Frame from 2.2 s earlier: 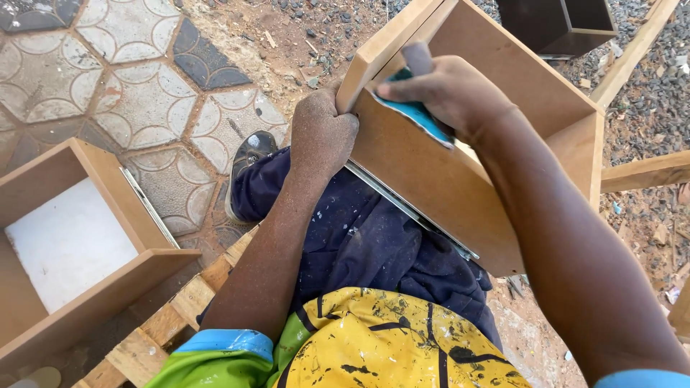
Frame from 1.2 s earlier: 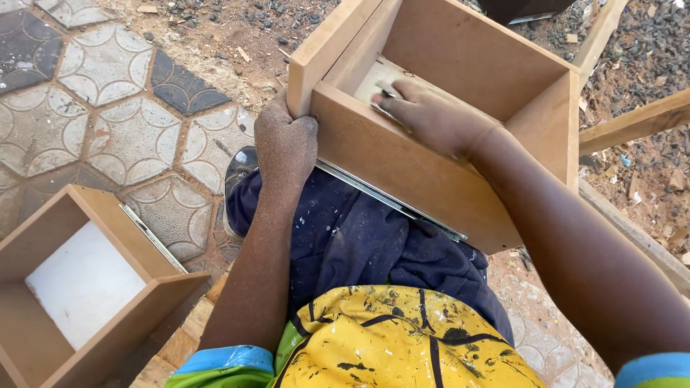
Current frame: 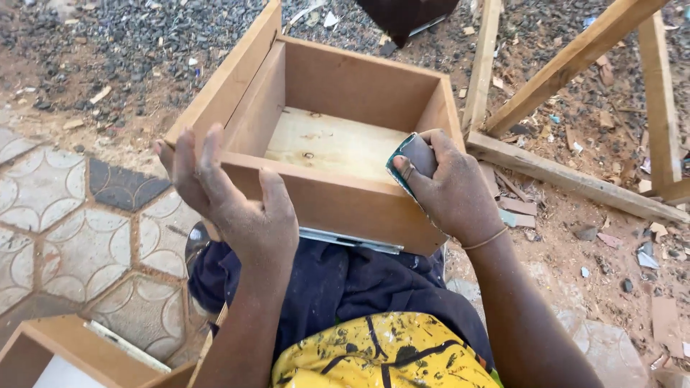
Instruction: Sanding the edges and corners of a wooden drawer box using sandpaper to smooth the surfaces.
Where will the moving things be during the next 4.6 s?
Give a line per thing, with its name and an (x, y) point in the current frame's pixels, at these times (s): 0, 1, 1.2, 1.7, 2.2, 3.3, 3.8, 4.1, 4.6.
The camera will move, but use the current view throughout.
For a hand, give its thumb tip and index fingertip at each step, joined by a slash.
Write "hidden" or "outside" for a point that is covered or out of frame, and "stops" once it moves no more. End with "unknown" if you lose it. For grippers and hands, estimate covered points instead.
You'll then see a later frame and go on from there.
wooden drawer with pale plywood bottom: (318, 140) (360, 129) (343, 133) (341, 135) (344, 132) (321, 110) (333, 109) (324, 111) (324, 109)
folded teal and grey sandpaper: (413, 162) (467, 156) (454, 157) (317, 185) (359, 180) (439, 191) (442, 201) (503, 123) (483, 141)
left hand: (254, 176)/(216, 131) (340, 128)/(335, 164) (281, 163)/(288, 199) (264, 118)/(282, 157) (281, 115)/(289, 157) (408, 181)/(381, 162) (416, 179)/(381, 164) (436, 163)/(399, 149) (425, 160)/(404, 144)
right hand: (397, 161)/(415, 151) (448, 150)/(468, 130) (436, 159)/(448, 134) (316, 188)/(317, 179) (351, 187)/(351, 184) (433, 187)/(435, 175) (432, 196)/(440, 184) (502, 122)/(511, 97) (463, 135)/(505, 118)

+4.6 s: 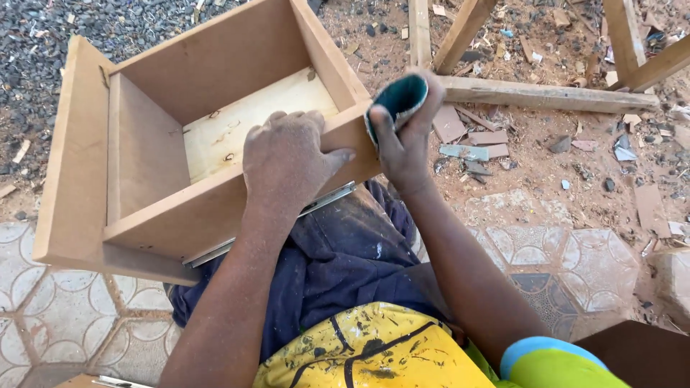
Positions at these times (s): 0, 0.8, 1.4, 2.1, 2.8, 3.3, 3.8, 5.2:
wooden drawer with pale plywood bottom: (210, 145) (209, 149) (202, 151) (204, 145) (218, 138) (211, 133) (189, 133) (209, 137)
folded teal and grey sandpaper: (397, 102) (383, 169) (377, 208) (371, 200) (367, 212) (372, 194) (364, 199) (366, 204)
left hand: (342, 150)/(316, 140) (341, 164)/(328, 123) (338, 187)/(310, 148) (335, 188)/(318, 149) (337, 188)/(312, 153) (333, 190)/(316, 157) stops
right hand: (371, 106)/(412, 66) (376, 173)/(384, 154) (365, 216)/(372, 187) (371, 201)/(364, 187) (365, 210)/(362, 196) (360, 188)/(358, 170) (360, 197)/(355, 182) (358, 197)/(354, 179)

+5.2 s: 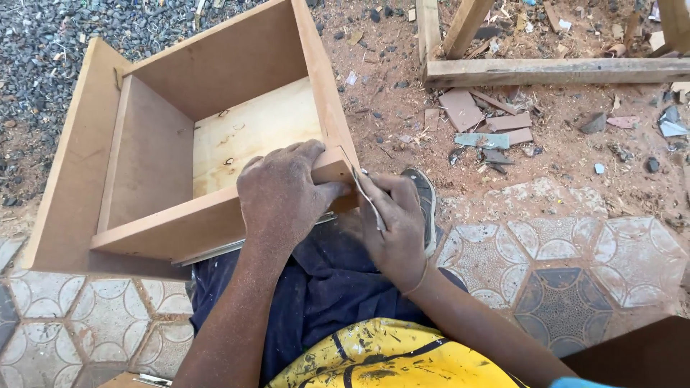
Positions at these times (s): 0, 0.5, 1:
right hand: (360, 193)/(355, 174) (353, 185)/(353, 155) (361, 190)/(360, 162)

